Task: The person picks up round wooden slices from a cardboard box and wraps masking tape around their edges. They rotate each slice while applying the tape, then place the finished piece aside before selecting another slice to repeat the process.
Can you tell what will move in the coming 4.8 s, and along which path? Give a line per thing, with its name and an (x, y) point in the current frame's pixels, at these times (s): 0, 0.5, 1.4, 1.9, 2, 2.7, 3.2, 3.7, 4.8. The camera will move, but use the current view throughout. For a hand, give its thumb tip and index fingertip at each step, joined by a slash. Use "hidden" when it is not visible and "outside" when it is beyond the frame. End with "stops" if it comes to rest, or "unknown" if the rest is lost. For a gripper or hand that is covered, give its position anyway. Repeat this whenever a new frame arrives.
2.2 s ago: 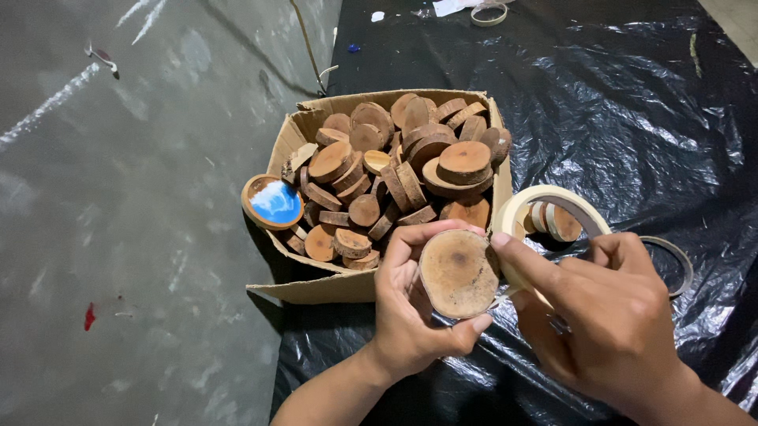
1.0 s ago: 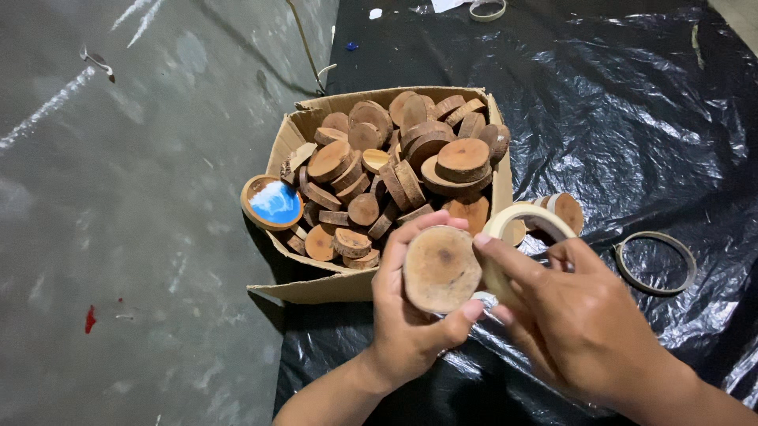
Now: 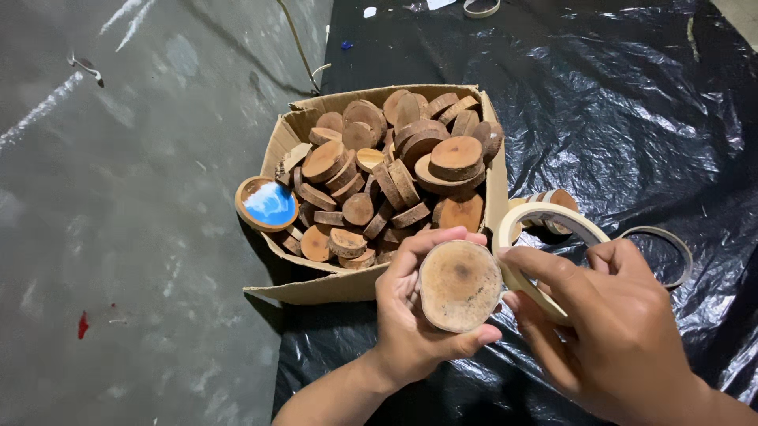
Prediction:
roll of masking tape: (554, 259) (555, 263) (536, 248) (533, 251) (533, 253) (534, 294) (534, 299) (516, 282) (498, 240)
pale wooden slice with dark center: (459, 285) (455, 291) (440, 277) (432, 290) (426, 296) (417, 351) (424, 349) (433, 316) (453, 257)
left hand: (494, 338)/(462, 235) (484, 329)/(441, 226) (476, 304)/(430, 224) (481, 314)/(431, 240) (476, 321)/(432, 246) (464, 409)/(418, 334) (472, 397)/(423, 328) (465, 359)/(428, 283) (414, 238)/(453, 205)
right hand: (515, 299)/(510, 262) (507, 300)/(506, 274) (502, 292)/(486, 288) (492, 302)/(489, 298) (487, 310)/(486, 303) (475, 386)/(491, 364) (477, 383)/(489, 370) (498, 355)/(522, 365) (480, 301)/(498, 261)

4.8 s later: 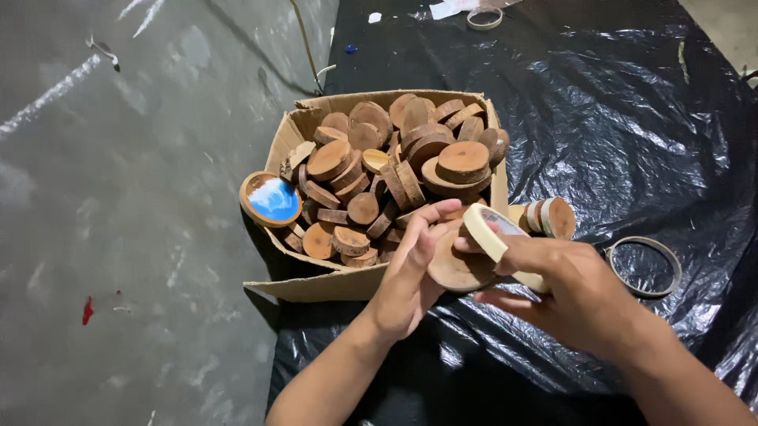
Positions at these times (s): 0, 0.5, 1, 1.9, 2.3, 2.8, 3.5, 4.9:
roll of masking tape: (503, 243) (569, 172) (551, 217) (551, 207) (539, 210) (513, 205) (492, 238) (509, 230)
pale wooden slice with dark center: (462, 257) (526, 177) (529, 200) (534, 211) hidden hidden (527, 216) (527, 216)
orange-brown wooden slice: (410, 185) (410, 185) (410, 185) (410, 185) (404, 194) (426, 246) (435, 279) (447, 270)
left hand: (425, 237)/(458, 207) (412, 223)/(431, 178) (405, 221)/(445, 193) (412, 231)/(406, 216) (399, 210)/(389, 194) (461, 262)/(455, 226) (479, 280)/(473, 265) (484, 272)/(479, 239)
right hand: (483, 303)/(504, 263) (554, 207)/(566, 169) (535, 228)/(539, 193) (524, 226)/(530, 199) (512, 224)/(511, 203) (538, 216)/(528, 206) (499, 293)/(487, 267) (510, 248)/(506, 242)

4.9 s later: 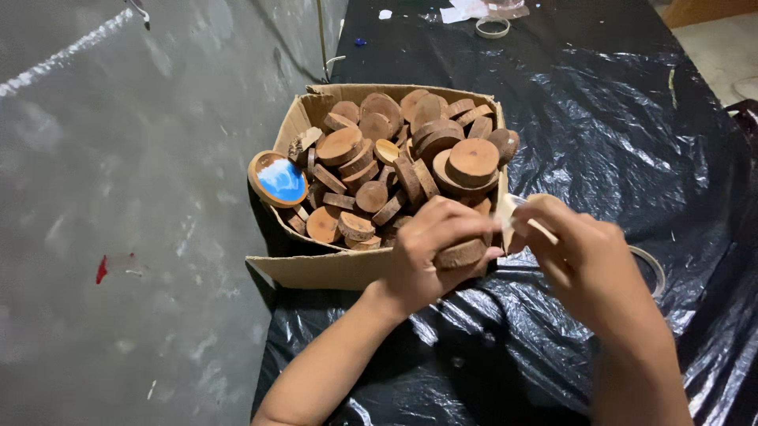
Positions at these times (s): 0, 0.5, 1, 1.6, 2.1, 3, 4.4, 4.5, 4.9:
roll of masking tape: (519, 220) (515, 235) (509, 229) (519, 235) (540, 249) (519, 219) (526, 218) (527, 220) (516, 248)
orange-brown wooden slice: (459, 253) (465, 243) (465, 249) (469, 247) (468, 257) (444, 275) (450, 285) (451, 286) (443, 285)
left hand: (496, 256)/(495, 223) (484, 247)/(472, 233) (478, 263)/(477, 237) (485, 276)/(469, 248) (485, 280)/(463, 260) (469, 313)/(430, 288) (465, 323)/(433, 296) (469, 328)/(435, 299) (473, 312)/(423, 297)
right hand: (518, 237)/(515, 231) (512, 254)/(507, 252) (503, 252)/(500, 251) (504, 267)/(503, 262) (503, 281)/(498, 264) (498, 276)/(477, 256) (508, 273)/(478, 262) (503, 277)/(476, 261) (491, 307)/(467, 272)

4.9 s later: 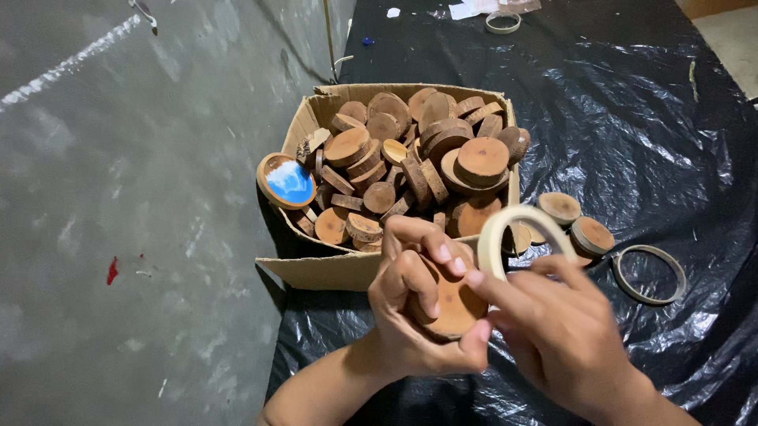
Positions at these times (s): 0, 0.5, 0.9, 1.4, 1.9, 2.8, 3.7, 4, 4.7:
roll of masking tape: (527, 254) (565, 261) (581, 267) (595, 250) (605, 245) (589, 244) (590, 237) (580, 246) (582, 257)
orange-brown wooden slice: (450, 293) (480, 270) (474, 261) (481, 277) (473, 274) (476, 273) (471, 270) (477, 274) (479, 283)
left hand: (481, 321)/(430, 305) (512, 338)/(459, 240) (503, 328)/(437, 232) (506, 349)/(439, 252) (505, 339)/(432, 249) (500, 323)/(445, 261) (503, 318)/(470, 236) (513, 323)/(474, 245) (516, 325)/(480, 252)
right hand: (501, 315)/(476, 279) (517, 310)/(518, 248) (523, 308)/(540, 227) (537, 295)/(528, 244) (536, 300)/(533, 272) (513, 298)/(525, 275) (532, 281)/(527, 238) (535, 275)/(523, 244) (532, 282)/(521, 252)

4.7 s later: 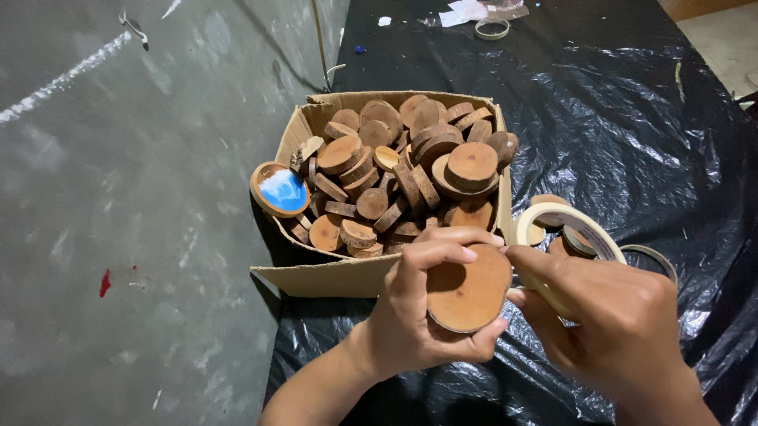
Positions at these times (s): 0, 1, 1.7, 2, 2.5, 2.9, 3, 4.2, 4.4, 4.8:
roll of masking tape: (568, 259) (564, 246) (533, 269) (521, 278) (502, 284) (539, 241) (540, 243) (562, 254) (545, 265) (539, 249)
orange-brown wooden slice: (468, 288) (454, 299) (452, 284) (451, 270) (432, 273) (454, 278) (454, 278) (464, 289) (468, 292) (466, 271)
left hand: (505, 328)/(467, 257) (497, 337)/(462, 267) (489, 314)/(432, 252) (482, 308)/(440, 239) (467, 302)/(405, 251) (480, 318)/(426, 252) (479, 321)/(428, 253) (478, 326)/(438, 258) (506, 352)/(441, 266) (497, 331)/(444, 223)
right hand: (522, 285)/(509, 256) (505, 291)/(504, 234) (505, 290)/(497, 274) (495, 292)/(495, 269) (498, 307)/(491, 285) (523, 281)/(524, 261) (525, 282)/(522, 261) (524, 299)/(536, 282) (527, 315)/(514, 272) (520, 302)/(505, 240)

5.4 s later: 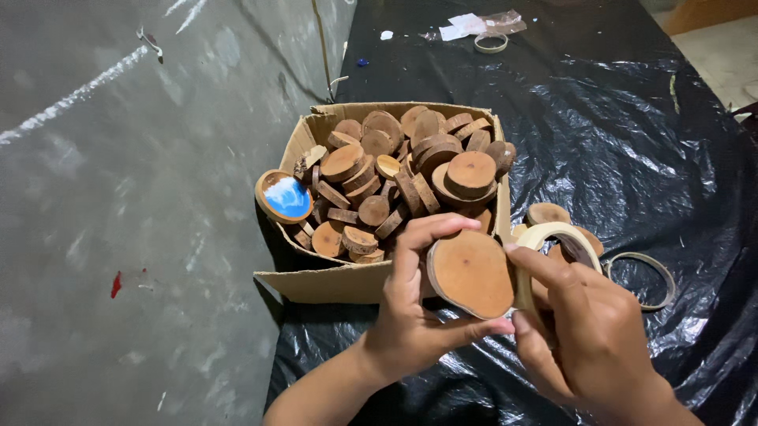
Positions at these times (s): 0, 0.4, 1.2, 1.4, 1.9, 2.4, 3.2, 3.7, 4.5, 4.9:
roll of masking tape: (557, 275) (552, 269) (549, 257) (555, 264) (546, 273) (551, 246) (570, 248) (566, 254) (569, 248) (573, 248)
orange-brown wooden slice: (470, 275) (460, 279) (464, 291) (468, 287) (457, 284) (458, 287) (465, 296) (453, 290) (465, 288) (469, 296)
left hand: (502, 335)/(458, 225) (495, 339)/(437, 232) (491, 360)/(440, 241) (493, 355)/(456, 229) (504, 332)/(441, 220) (495, 348)/(438, 230) (506, 356)/(445, 223) (495, 328)/(445, 236) (489, 349)/(463, 234) (510, 356)/(460, 234)
right hand: (521, 308)/(516, 255) (512, 306)/(521, 256) (521, 316)/(539, 296) (520, 318)/(553, 320) (513, 322)/(544, 331) (519, 296)/(546, 308) (515, 303)/(545, 308) (501, 299)/(526, 305) (513, 290)/(549, 313) (516, 288)/(549, 314)

